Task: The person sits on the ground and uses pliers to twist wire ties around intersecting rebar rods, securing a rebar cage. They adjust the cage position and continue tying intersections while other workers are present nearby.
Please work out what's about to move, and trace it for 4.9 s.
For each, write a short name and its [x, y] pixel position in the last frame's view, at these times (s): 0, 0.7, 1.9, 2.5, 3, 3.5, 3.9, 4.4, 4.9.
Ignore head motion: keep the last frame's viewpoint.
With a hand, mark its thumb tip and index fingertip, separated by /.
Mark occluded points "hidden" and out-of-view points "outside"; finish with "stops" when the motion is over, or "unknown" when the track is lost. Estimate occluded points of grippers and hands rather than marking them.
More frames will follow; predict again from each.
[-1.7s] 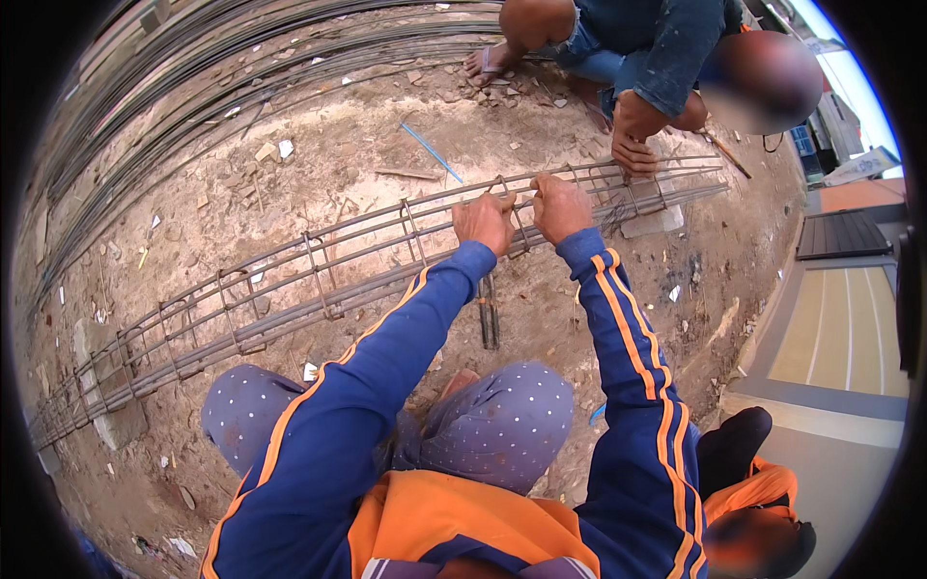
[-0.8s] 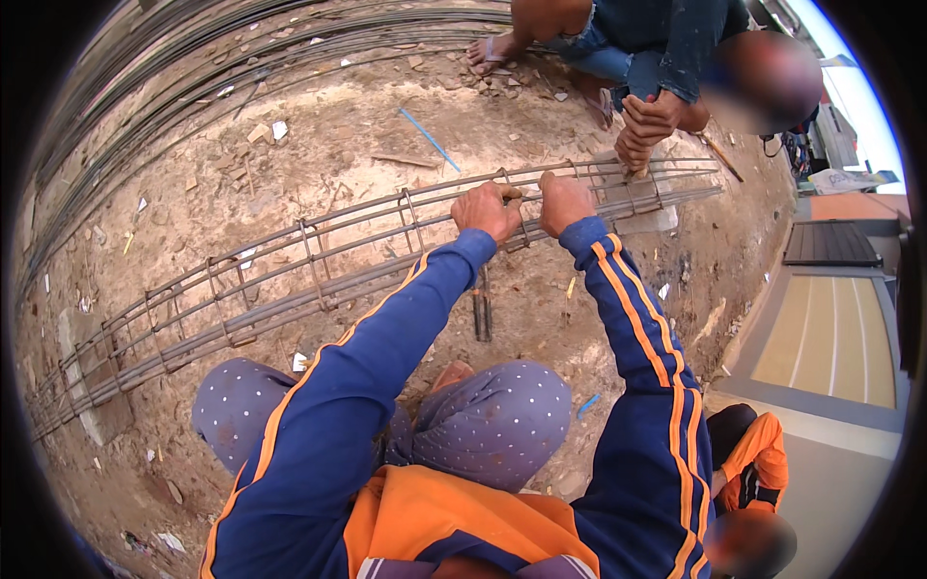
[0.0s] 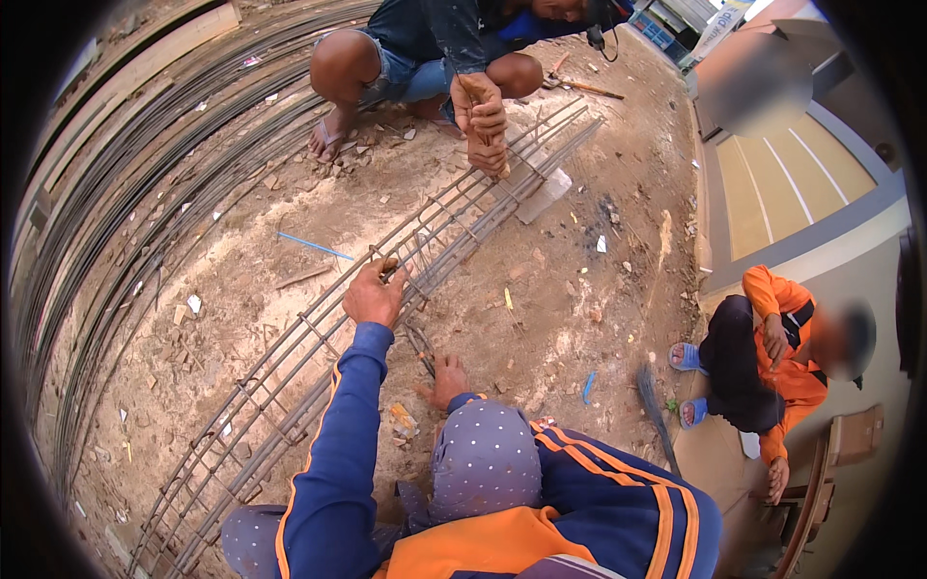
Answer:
tie-wire pliers with black and orange handles: [422, 347] [520, 328] [444, 235] [436, 234] [439, 235] [460, 236] [438, 219] stops
left hand: [401, 268]/[390, 269] [405, 273]/[400, 263] [441, 296]/[405, 273] [442, 295]/[407, 272] [441, 296]/[403, 270] stops
right hand: [420, 383]/[438, 352] [527, 356]/[523, 337] [494, 212]/[462, 207] [481, 200]/[433, 190] [480, 216]/[465, 200] [519, 225]/[474, 206] [498, 219]/[456, 203] [503, 234]/[463, 218] [506, 224]/[459, 207]

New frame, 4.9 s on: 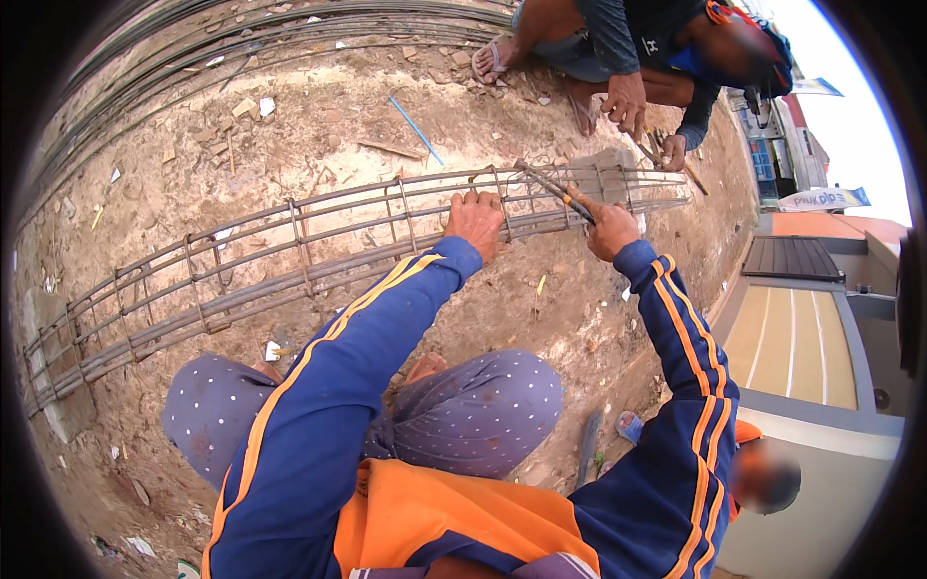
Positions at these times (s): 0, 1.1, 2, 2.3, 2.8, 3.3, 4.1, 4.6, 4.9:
tie-wire pliers with black and orange handles: [559, 190] [548, 204] [568, 227] [570, 227] [575, 214] [573, 248] [549, 176] [531, 159] [539, 168]
left hand: [503, 241]/[490, 202] [502, 245]/[492, 202] [551, 233]/[561, 178] [545, 233]/[552, 211] [566, 220]/[566, 202] [571, 235]/[559, 227] [482, 215]/[500, 169] [496, 212]/[494, 180] [490, 211]/[497, 177]
right hand: [598, 228]/[572, 189] [606, 215]/[566, 187] [567, 252]/[592, 251] [577, 249]/[591, 218] [591, 233]/[606, 232] [577, 264]/[594, 267] [600, 154]/[592, 147] [568, 120]/[558, 115] [589, 135]/[580, 130]

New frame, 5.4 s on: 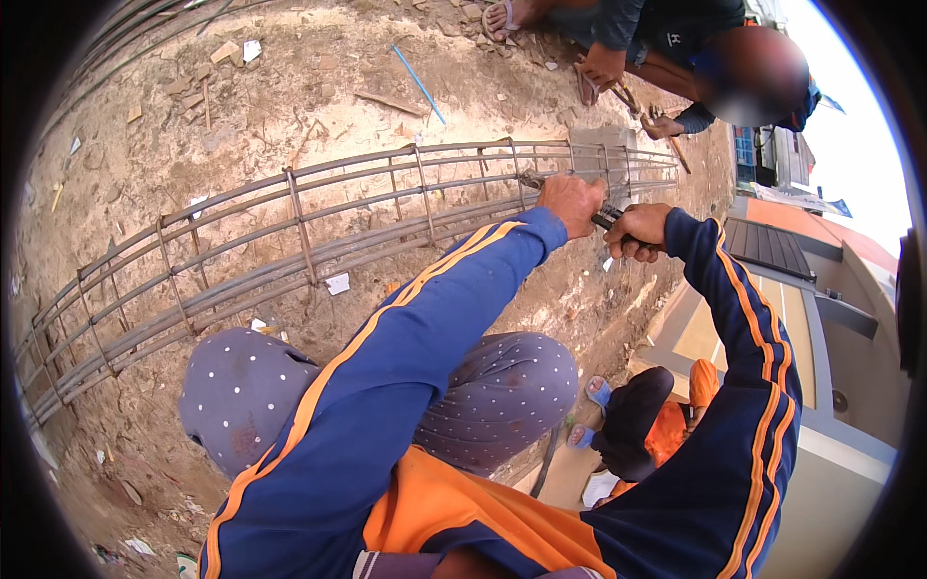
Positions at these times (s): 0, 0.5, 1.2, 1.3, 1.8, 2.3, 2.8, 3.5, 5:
tie-wire pliers with black and orange handles: [598, 213] [603, 193] [601, 188] [595, 193] [606, 184] [594, 193] [606, 258] [596, 426] hidden
left hand: [587, 219]/[590, 202] [587, 196]/[597, 175] [586, 203]/[599, 173] [579, 197]/[585, 163] [580, 195]/[581, 185] [568, 201]/[583, 183] [576, 249]/[587, 230] [483, 357]/[496, 344] unknown
right hand: [613, 239]/[622, 250] [617, 205]/[632, 203] [619, 197]/[632, 187] [611, 212]/[629, 205] [636, 180]/[638, 179] [611, 218]/[624, 208] [600, 254]/[594, 280] [649, 454]/[617, 423] unknown

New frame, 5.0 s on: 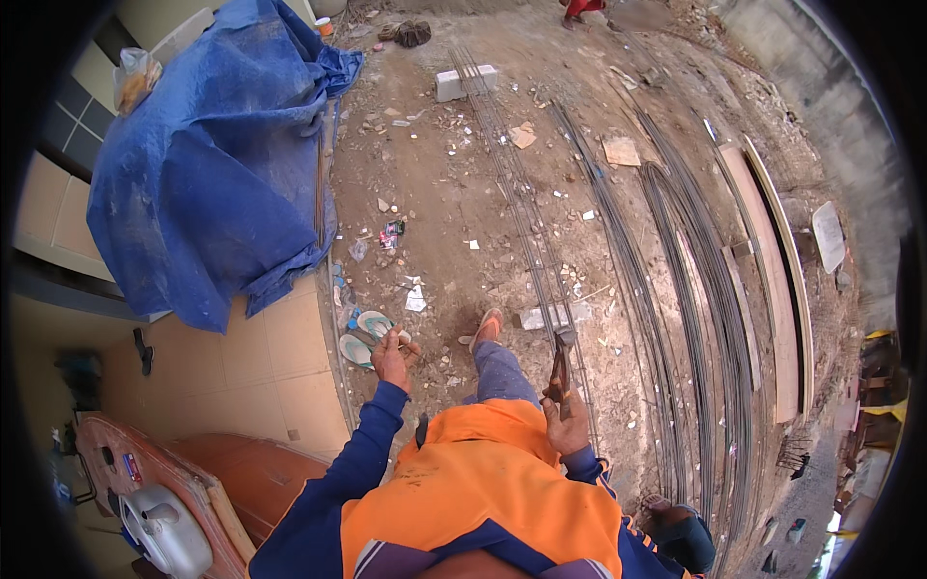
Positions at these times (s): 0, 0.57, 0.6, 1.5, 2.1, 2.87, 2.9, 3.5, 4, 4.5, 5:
tie-wire pliers with black and orange handles: [561, 372] hidden hidden hidden hidden [440, 20] [440, 19] [453, 29] [477, 26] [469, 28] [426, 24]
small bundle of tie wire: [407, 349] hidden hidden hidden hidden hidden hidden hidden hidden hidden [414, 10]
left hand: [392, 332]/[400, 328] [364, 361]/[369, 363] [367, 362]/[372, 363] [334, 158]/[335, 162] [351, 93]/[349, 99] [417, 28]/[419, 31] [417, 28]/[419, 31] [424, 22]/[428, 26] [438, 16]/[442, 19] [436, 11]/[438, 14] [416, 10]/[417, 13]
right hand: [546, 399]/[554, 378] [561, 329]/[561, 330] [561, 329]/[560, 329] [507, 193]/[518, 202] [482, 157]/[491, 167] [441, 13]/[434, 28] [443, 12]/[434, 26] [447, 28]/[449, 35] [470, 26]/[473, 31] [461, 28]/[466, 34] [433, 26]/[422, 32]

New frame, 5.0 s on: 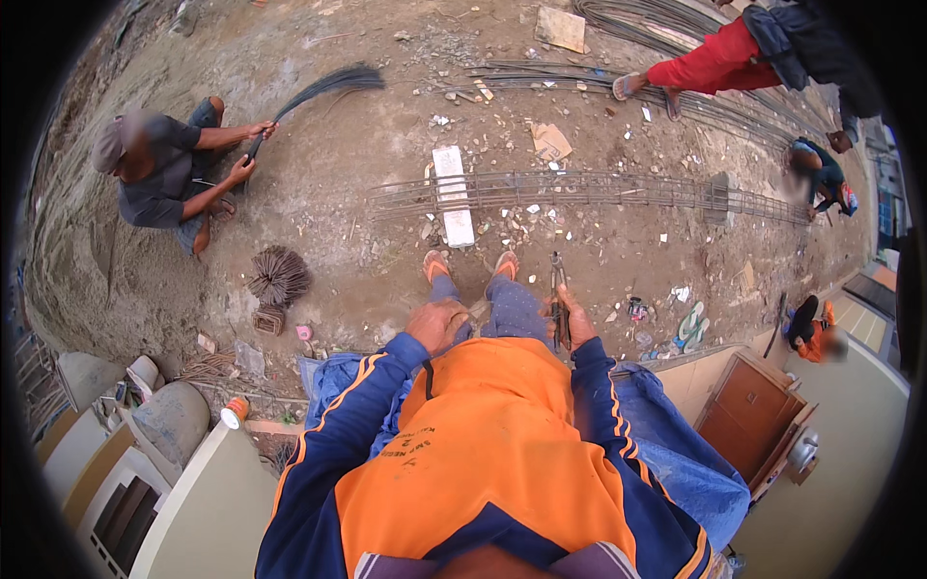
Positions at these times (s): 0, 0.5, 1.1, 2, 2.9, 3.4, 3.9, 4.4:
tie-wire pliers with black and orange handles: [559, 300] [551, 302] [558, 249] stops
long rebar cage: [608, 190] [608, 190] [608, 190] [608, 190] [550, 183] [564, 178] [549, 180] [588, 185]
small bundle of tie wire: [458, 321] [450, 283] [482, 240] [481, 210] [416, 174] stops
left hand: [462, 318]/[463, 314] [455, 281]/[457, 277] [486, 237]/[489, 236] [483, 209]/[486, 205] [419, 185]/[422, 171] [409, 183]/[405, 173] [413, 191]/[411, 176] [414, 191]/[410, 179]
right hand: [563, 286]/[548, 302] [542, 315]/[543, 322] [547, 264]/[560, 263] [514, 209]/[516, 190] [538, 249]/[540, 248] unknown

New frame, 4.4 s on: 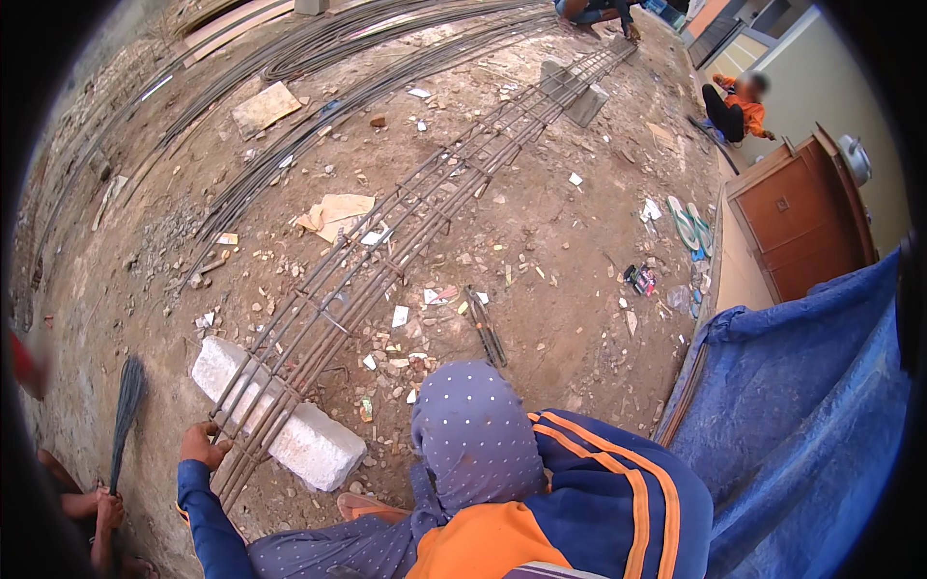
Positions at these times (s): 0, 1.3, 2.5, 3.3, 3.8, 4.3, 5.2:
long rebar cage: [420, 203] [415, 206] [374, 252] [394, 242] [389, 249] [401, 238] [400, 233]
small bundle of tie wire: [211, 430] [207, 427] [212, 428] [193, 449] [183, 499] [183, 488] [185, 468]
left hand: [229, 445]/[215, 431] [224, 435]/[213, 429] [228, 435]/[220, 431] [208, 454]/[201, 446] [198, 498]/[184, 496] [195, 492]/[168, 474] [204, 478]/[187, 460]

